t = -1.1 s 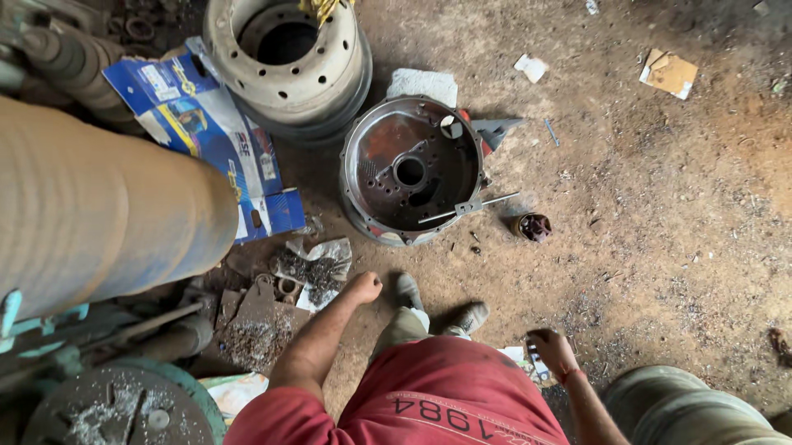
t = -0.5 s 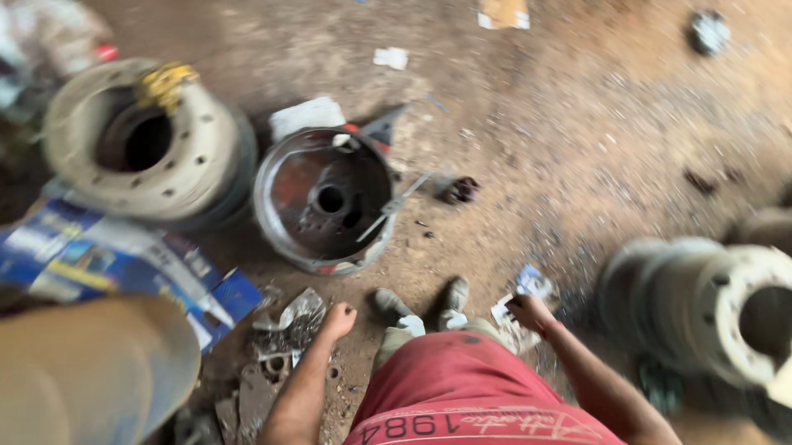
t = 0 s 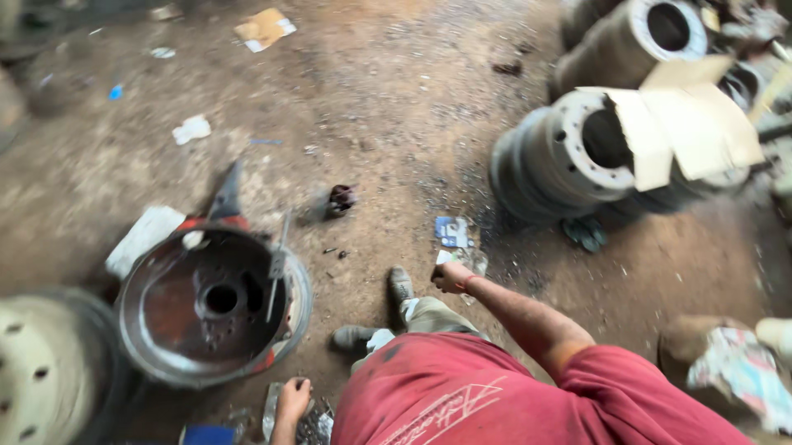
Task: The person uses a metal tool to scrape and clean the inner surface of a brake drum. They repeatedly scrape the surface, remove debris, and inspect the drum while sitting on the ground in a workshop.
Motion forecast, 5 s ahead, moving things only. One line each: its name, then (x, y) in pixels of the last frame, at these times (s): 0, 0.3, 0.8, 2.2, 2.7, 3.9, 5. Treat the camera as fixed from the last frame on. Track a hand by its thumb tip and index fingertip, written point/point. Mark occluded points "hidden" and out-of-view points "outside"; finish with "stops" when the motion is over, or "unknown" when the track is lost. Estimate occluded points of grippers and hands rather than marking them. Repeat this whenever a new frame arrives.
left hand: (317, 362)/(315, 365) (330, 337)/(325, 342) (401, 255)/(395, 262) outside outside outside outside
right hand: (433, 280)/(430, 280) (450, 276)/(447, 277) (499, 231)/(497, 233) outside outside outside outside

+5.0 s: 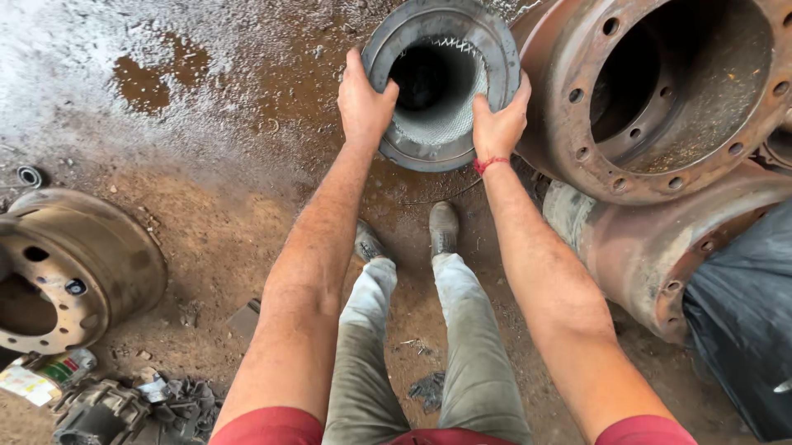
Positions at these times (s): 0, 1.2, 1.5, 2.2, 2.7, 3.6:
black cylindrical air filter: (439, 87) outside outside outside outside outside
left hand: (392, 85)/(356, 45) outside outside outside outside outside
right hand: (481, 98)/(522, 72) outside outside outside outside outside

